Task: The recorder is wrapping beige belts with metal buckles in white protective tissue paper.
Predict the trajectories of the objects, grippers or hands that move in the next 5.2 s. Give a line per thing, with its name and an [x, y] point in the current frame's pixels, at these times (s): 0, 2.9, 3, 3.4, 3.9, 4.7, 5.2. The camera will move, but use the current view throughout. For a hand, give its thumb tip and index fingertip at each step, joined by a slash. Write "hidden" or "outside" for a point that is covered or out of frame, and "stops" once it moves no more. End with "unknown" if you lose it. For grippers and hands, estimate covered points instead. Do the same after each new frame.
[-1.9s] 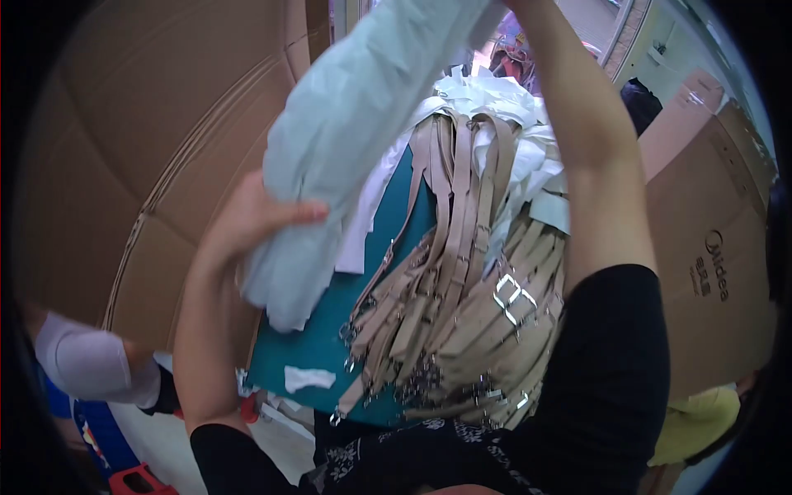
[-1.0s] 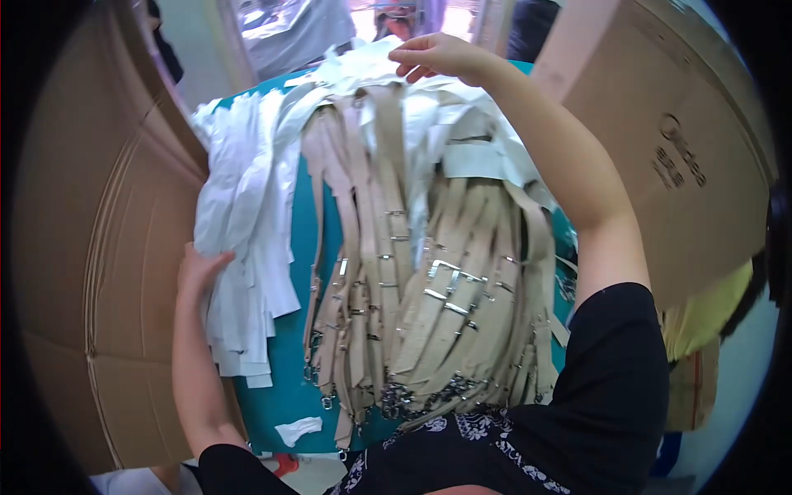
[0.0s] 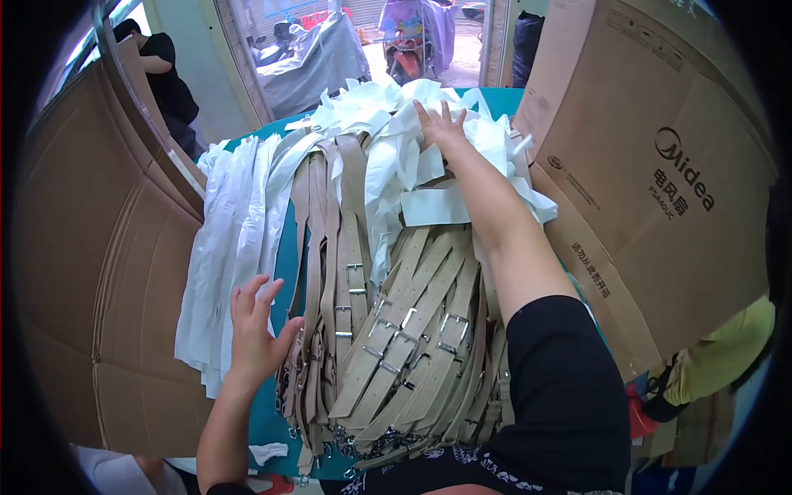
loose bunch of white tissue sleeves: [433, 130] [424, 410] [444, 465] [426, 469] [399, 463] [422, 478] [397, 485]
right hand: [427, 130]/[420, 98] outside outside outside/[452, 474] [392, 453]/[390, 440] outside/[488, 494] [437, 343]/[446, 339]

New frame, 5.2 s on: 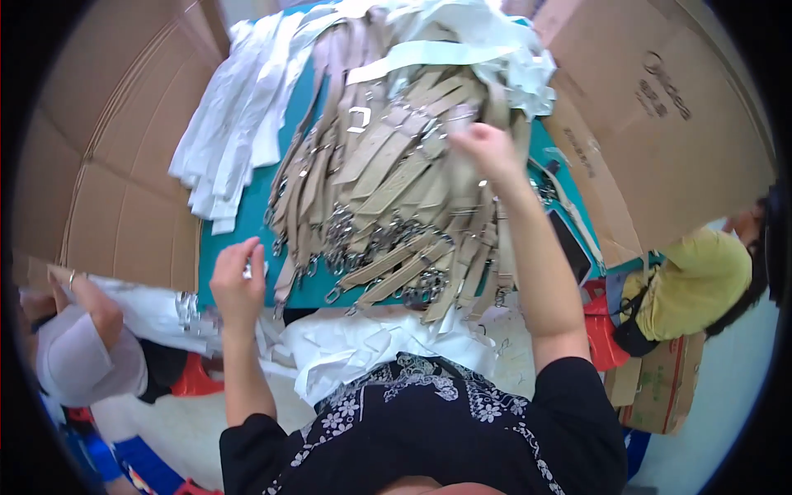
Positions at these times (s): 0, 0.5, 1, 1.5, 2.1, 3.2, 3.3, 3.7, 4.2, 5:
loose bunch of white tissue sleeves: [384, 340] [384, 340] [400, 341] [424, 341] stops
white tissue sleeve: hidden hidden hidden hidden [377, 280] [387, 338] [374, 348] [368, 347] [363, 356] [368, 342]
beige belt with metal buckle: [464, 173] [495, 178] [523, 195] [487, 177] [487, 177] [487, 177] [487, 177] [495, 179] [468, 219] [449, 225]
left hand: [255, 249]/[255, 241] [242, 283]/[239, 281] [392, 363]/[390, 347] [321, 333]/[322, 303] [374, 363]/[404, 301] [383, 327]/[382, 324] [385, 329]/[381, 326] [394, 326]/[385, 324] [384, 338]/[374, 334] [380, 314]/[385, 309]
right hand: [452, 137]/[457, 145] [492, 208]/[470, 204] [530, 228]/[512, 224] [422, 337]/[418, 327] [405, 245]/[372, 236] [429, 319]/[426, 308] [476, 251]/[478, 251] [489, 221]/[478, 229] [437, 276]/[435, 266] [400, 301]/[399, 294]

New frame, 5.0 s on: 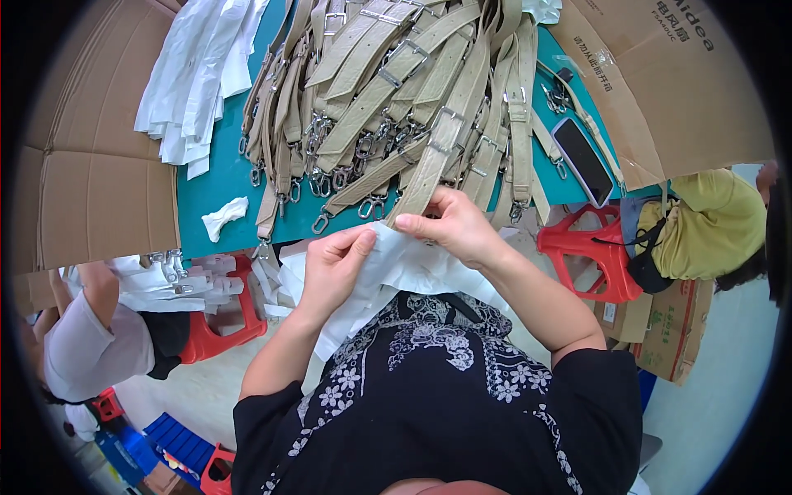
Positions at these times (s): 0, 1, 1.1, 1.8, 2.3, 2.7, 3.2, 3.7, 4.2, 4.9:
white tissue sleeve: [365, 275] [330, 282] [327, 282] [349, 272] [314, 281] [300, 272] [307, 274] [305, 271] [295, 288] [315, 267]
beige belt with metal buckle: [448, 130] [444, 147] [433, 144] [434, 148] [398, 161] [399, 157] [385, 178] [381, 192] [365, 208] [368, 239]
left hand: [376, 239]/[381, 233] [326, 250]/[336, 247] [325, 250]/[336, 243] [344, 252]/[350, 246] [298, 251]/[309, 249] [285, 253]/[295, 255] [292, 247]/[301, 249] [290, 252]/[301, 253] [277, 259]/[286, 255] [305, 245]/[313, 245]
right hand: [397, 220]/[396, 213] [370, 211]/[361, 214] [367, 211]/[358, 214] [366, 241]/[372, 234] [329, 256]/[326, 245] [330, 217]/[318, 217] [358, 190]/[333, 191] [396, 167]/[368, 172] [332, 235]/[323, 217] [352, 256]/[355, 241]

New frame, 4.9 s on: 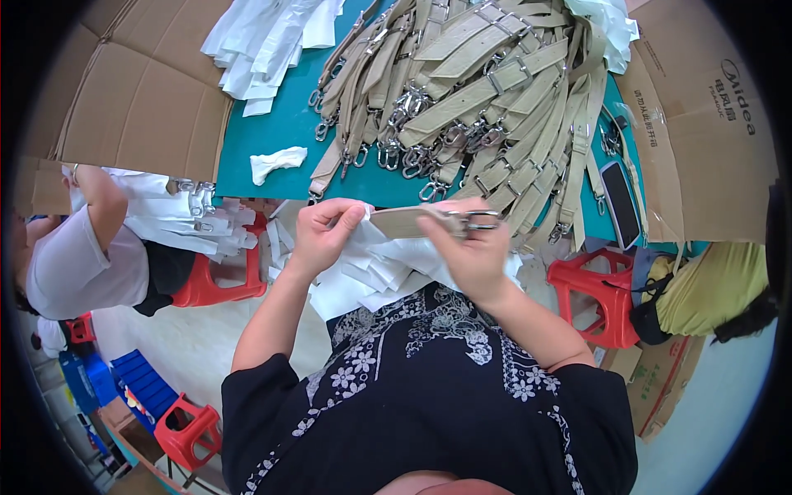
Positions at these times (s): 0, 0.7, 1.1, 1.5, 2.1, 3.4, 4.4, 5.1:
white tissue sleeve: [365, 235] [394, 259] [485, 317] [416, 291] stops
beige belt with metal buckle: [421, 222] [433, 245] [618, 313] hidden hidden hidden hidden hidden
white tissue sleeve: hidden hidden hidden hidden [375, 255] [432, 252] [399, 233] [402, 226]
beige belt with metal buckle: hidden hidden hidden hidden hidden [500, 82] [508, 116] [526, 128]
left hand: [360, 211]/[365, 214] [365, 283]/[367, 239] [358, 307]/[350, 299] [428, 274]/[437, 264] [290, 259]/[284, 251] [426, 265]/[431, 255] [397, 232]/[392, 224] [404, 230]/[393, 226]
right hand: [415, 231]/[422, 217] [440, 237]/[414, 246] [615, 309]/[604, 306] [543, 289]/[542, 287] [446, 285]/[444, 272] [463, 235]/[467, 206] [484, 143]/[472, 147] [508, 146]/[493, 148]

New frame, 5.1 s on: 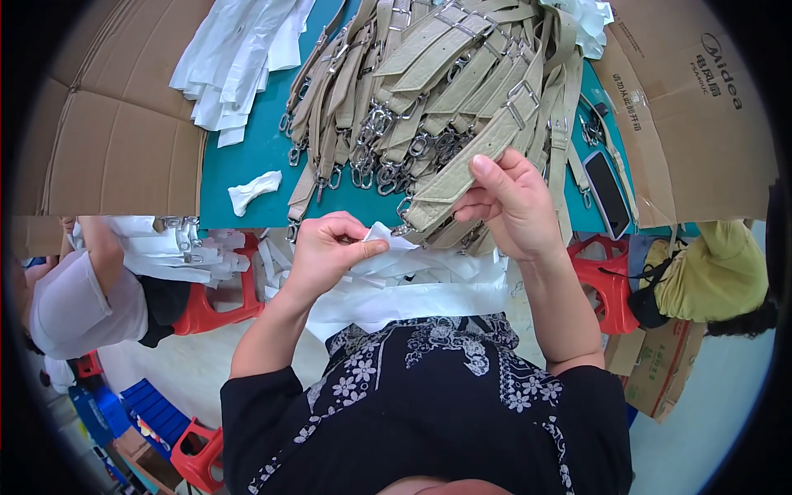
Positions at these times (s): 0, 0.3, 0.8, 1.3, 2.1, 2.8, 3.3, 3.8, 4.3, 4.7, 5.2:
white tissue sleeve: [381, 245] [380, 245] [386, 237] [369, 247] [351, 253] [358, 244] [335, 246] [316, 251] [310, 248] [321, 250] [314, 270]
beige belt with metal buckle: [495, 136] [486, 136] [485, 131] [484, 141] [465, 153] [474, 153] [455, 163] [429, 173] [416, 193] [424, 187] [407, 202]
left hand: [383, 249]/[372, 246] [381, 246]/[373, 241] [373, 226]/[381, 223] [363, 227]/[370, 224] [344, 232]/[356, 223] [349, 229]/[353, 226] [328, 229]/[327, 229] [304, 238]/[305, 240] [301, 238]/[303, 240] [312, 239]/[311, 239] [311, 255]/[314, 250]
right hand: [478, 158]/[463, 160] [462, 163]/[452, 167] [437, 187]/[428, 183] [391, 232]/[386, 232] [387, 244]/[371, 225] [410, 195]/[400, 191] [368, 221]/[354, 214] [364, 216]/[346, 201] [376, 210]/[361, 192] [346, 233]/[338, 225] [373, 219]/[356, 209]

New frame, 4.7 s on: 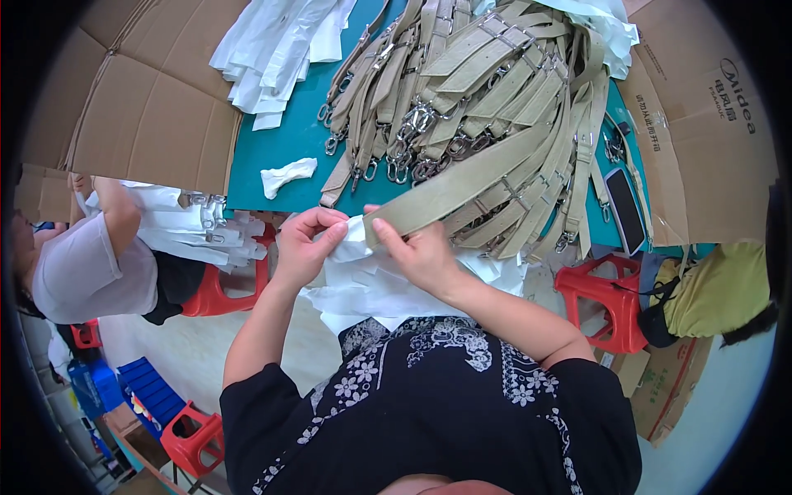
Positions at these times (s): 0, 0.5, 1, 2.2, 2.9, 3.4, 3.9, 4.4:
white tissue sleeve: [353, 238] [343, 257] [350, 255] [374, 262] [487, 315] [438, 300] stops
beige belt with metal buckle: [458, 186] [442, 198] [433, 214] [413, 239] [613, 317] hidden hidden hidden
left hand: [343, 227]/[342, 228] [341, 243]/[344, 239] [342, 240]/[347, 236] [366, 249]/[372, 242] [378, 319]/[378, 302] [295, 186]/[296, 176] [377, 204]/[373, 185] [451, 282]/[453, 274]
right hand: [380, 223]/[371, 215] [409, 211]/[391, 201] [453, 198]/[430, 184] [393, 244]/[399, 243] [605, 307]/[603, 307] [560, 286]/[561, 290] [561, 150]/[563, 148] [545, 137]/[543, 105]

